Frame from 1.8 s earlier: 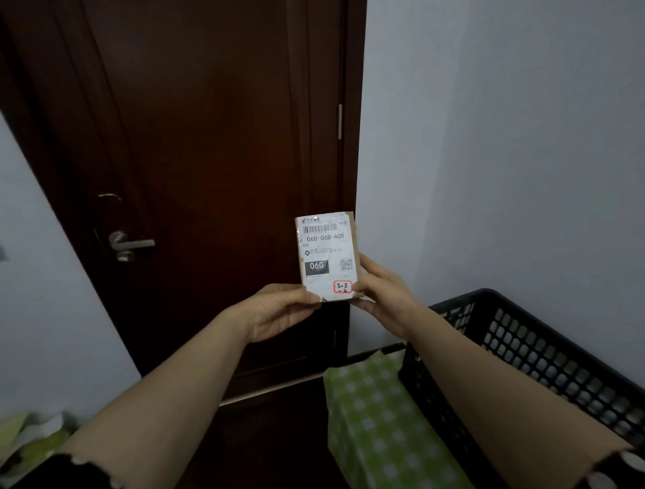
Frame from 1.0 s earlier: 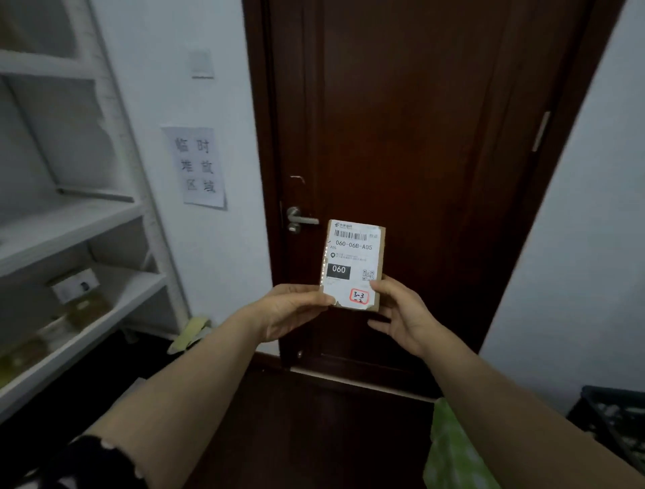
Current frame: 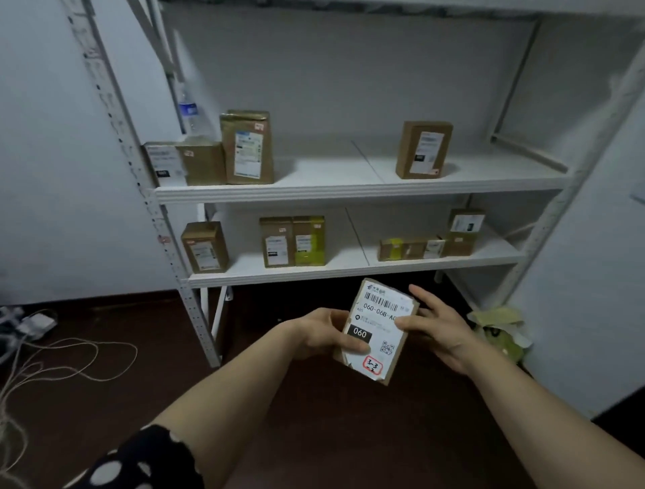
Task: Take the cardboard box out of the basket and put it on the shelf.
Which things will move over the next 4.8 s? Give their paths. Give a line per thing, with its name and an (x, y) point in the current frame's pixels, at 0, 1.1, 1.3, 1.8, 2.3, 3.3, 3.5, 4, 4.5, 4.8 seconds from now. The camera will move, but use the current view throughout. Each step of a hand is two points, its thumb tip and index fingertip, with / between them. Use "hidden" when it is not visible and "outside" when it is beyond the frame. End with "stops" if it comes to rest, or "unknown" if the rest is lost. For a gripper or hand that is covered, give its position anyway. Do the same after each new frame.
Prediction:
small cardboard box with full-face white label: (377, 331) (233, 251) (234, 248) (235, 253) (234, 253) (231, 245) (234, 246) (234, 246) hidden hidden
left hand: (364, 355)/(368, 333) (194, 251)/(197, 238) (193, 241)/(197, 225) (202, 242)/(202, 224) (196, 236)/(202, 222) (198, 237)/(201, 221) (208, 242)/(214, 226) (289, 257)/(305, 241) (462, 459)/(505, 440) outside
right hand: (393, 329)/(403, 290) (234, 252)/(240, 231) (237, 249)/(238, 226) (241, 256)/(233, 235) (244, 257)/(232, 234) (239, 253)/(233, 226) (244, 251)/(239, 227) (319, 271)/(337, 257) outside unknown

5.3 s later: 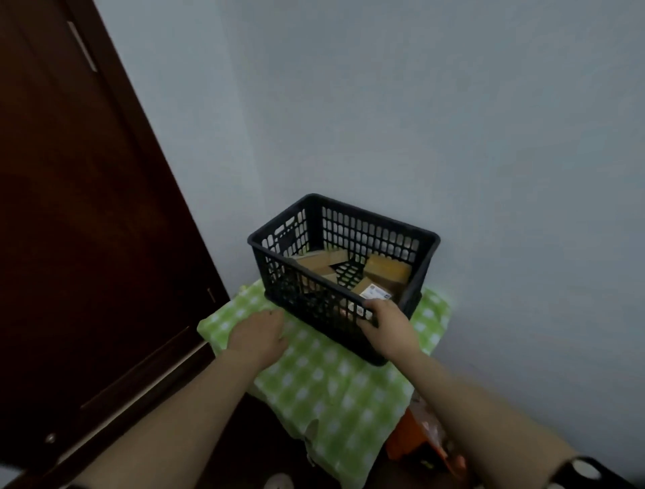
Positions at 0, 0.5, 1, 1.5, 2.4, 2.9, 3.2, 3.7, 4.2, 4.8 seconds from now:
flat plain cardboard box with white label: (322, 276) (322, 276) (318, 276) (319, 218) (102, 220) (47, 240) (0, 258) outside hidden hidden
left hand: (290, 330)/(284, 303) (276, 247)/(281, 233) (281, 253)/(282, 242) (289, 237)/(278, 202) (83, 245)/(89, 236) (25, 271)/(28, 259) outside outside unknown
right hand: (359, 320)/(361, 303) (330, 265)/(338, 260) (321, 275)/(325, 276) (345, 201)/(338, 216) (138, 233)/(139, 216) (91, 254)/(91, 235) (49, 272)/(50, 250) outside outside unknown

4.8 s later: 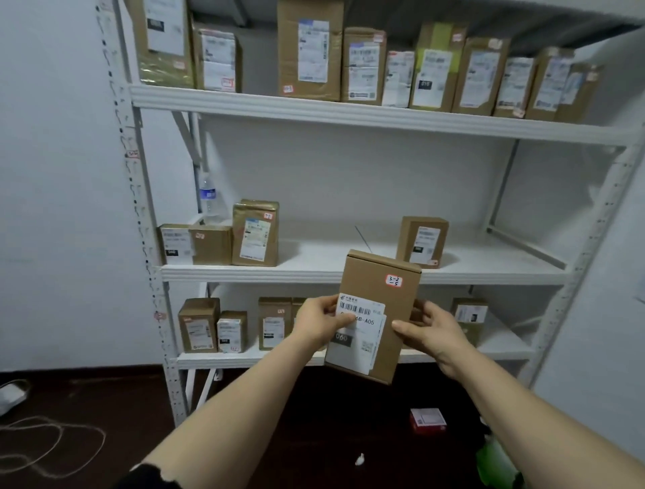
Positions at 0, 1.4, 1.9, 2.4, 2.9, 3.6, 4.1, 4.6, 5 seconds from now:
flat plain cardboard box with white label: (372, 317) (309, 234) (295, 233) stops
left hand: (352, 319)/(353, 304) (273, 222)/(267, 190) (268, 217)/(270, 199) (267, 218)/(267, 196) (277, 238)/(275, 217) (382, 323)/(396, 305) outside unknown
right hand: (392, 327)/(401, 303) (318, 247)/(324, 237) (302, 252)/(307, 240) (302, 253)/(306, 242) (308, 257)/(328, 246) (412, 315)/(434, 323) outside unknown

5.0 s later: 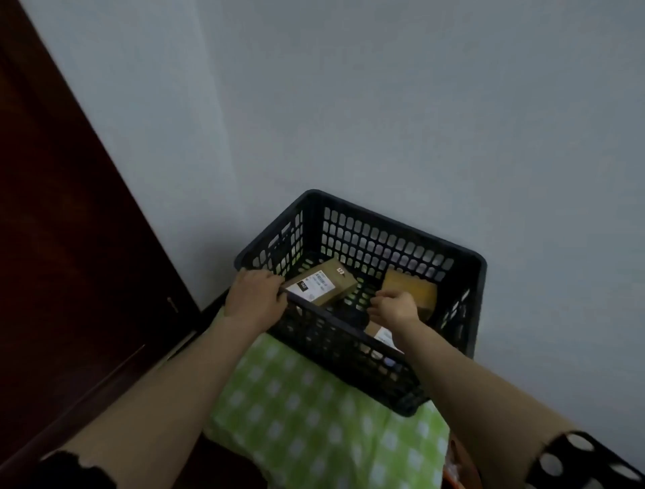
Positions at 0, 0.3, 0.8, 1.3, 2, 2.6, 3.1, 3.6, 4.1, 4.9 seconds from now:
slim cardboard box with taped top and white label: (319, 284) (319, 284) (319, 286) (325, 284) (222, 210) hidden hidden hidden hidden hidden
left hand: (285, 288)/(282, 279) (286, 242)/(291, 237) (313, 263)/(311, 266) (314, 279)/(314, 272) (199, 213)/(175, 199) unknown
right hand: (375, 304)/(374, 299) (346, 280)/(342, 280) (333, 289)/(326, 284) (339, 285)/(339, 279) (238, 205)/(253, 173) unknown

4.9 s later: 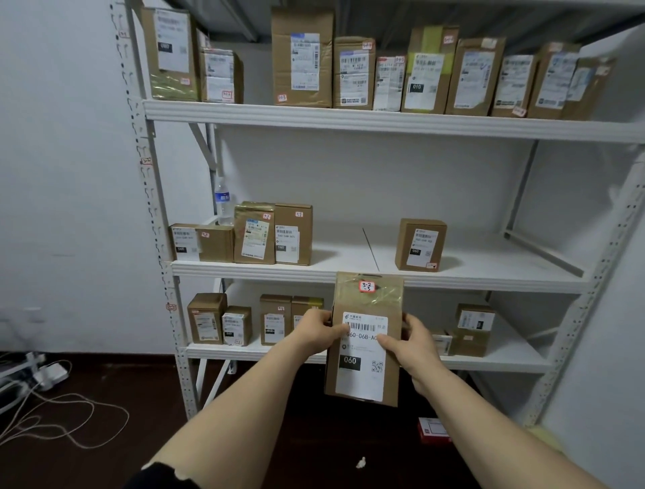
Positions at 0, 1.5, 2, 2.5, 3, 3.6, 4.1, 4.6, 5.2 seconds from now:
flat plain cardboard box with white label: (292, 234) (292, 234) (292, 234) (292, 234) (292, 234) (292, 234) (293, 230) (303, 228) (344, 225)
slim cardboard box with taped top and white label: (365, 339) (256, 287) (261, 282) (266, 280) (266, 277) (272, 276) (270, 267) (282, 263) (308, 261)
left hand: (345, 327)/(345, 327) (246, 270)/(247, 261) (249, 264)/(248, 259) (255, 262)/(253, 257) (255, 260)/(253, 254) (265, 256)/(260, 234) (267, 249)/(270, 239) (280, 246)/(285, 238) (306, 244)/(310, 236)
right hand: (376, 339)/(398, 316) (264, 284)/(275, 276) (267, 279)/(277, 273) (273, 277)/(282, 270) (274, 275)/(281, 266) (280, 274)/(282, 262) (297, 211)/(301, 196) (310, 223)/(305, 205) (355, 227)/(349, 207)

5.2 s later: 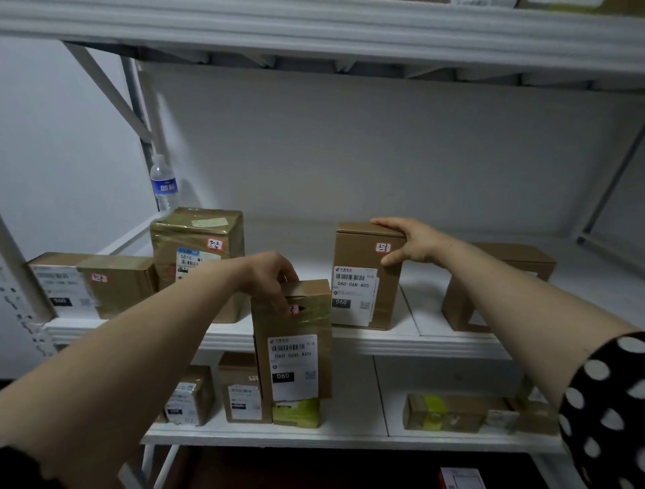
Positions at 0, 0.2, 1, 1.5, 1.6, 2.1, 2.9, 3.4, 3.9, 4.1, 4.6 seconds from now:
flat plain cardboard box with white label: (367, 275) (343, 271) stops
slim cardboard box with taped top and white label: (293, 343) (284, 341) (126, 345) (176, 293) (180, 285) (198, 272) (220, 271) (233, 269) (240, 266) (235, 266) (243, 265)
bulky taped cardboard box with blue and white label: (199, 259) (199, 259) (205, 267) (279, 277) (283, 277) (289, 275) (294, 273) (304, 271) (308, 270) (308, 276) (308, 276)
left hand: (289, 310)/(297, 282) (280, 310)/(288, 282) (110, 316)/(126, 281) (163, 262)/(176, 232) (169, 255)/(182, 225) (194, 241)/(200, 220) (208, 245)/(220, 209) (221, 243)/(233, 207) (225, 245)/(219, 191) (228, 263)/(198, 225) (228, 297)/(225, 290)
right hand: (383, 266)/(371, 223) (353, 234)/(367, 193) (183, 242)/(180, 217) (268, 249)/(258, 226) (273, 249)/(264, 226) (278, 248)/(269, 221) (300, 275)/(279, 224) (311, 276)/(292, 225) (306, 277)/(294, 213) (252, 256)/(250, 198) (250, 246)/(246, 208)

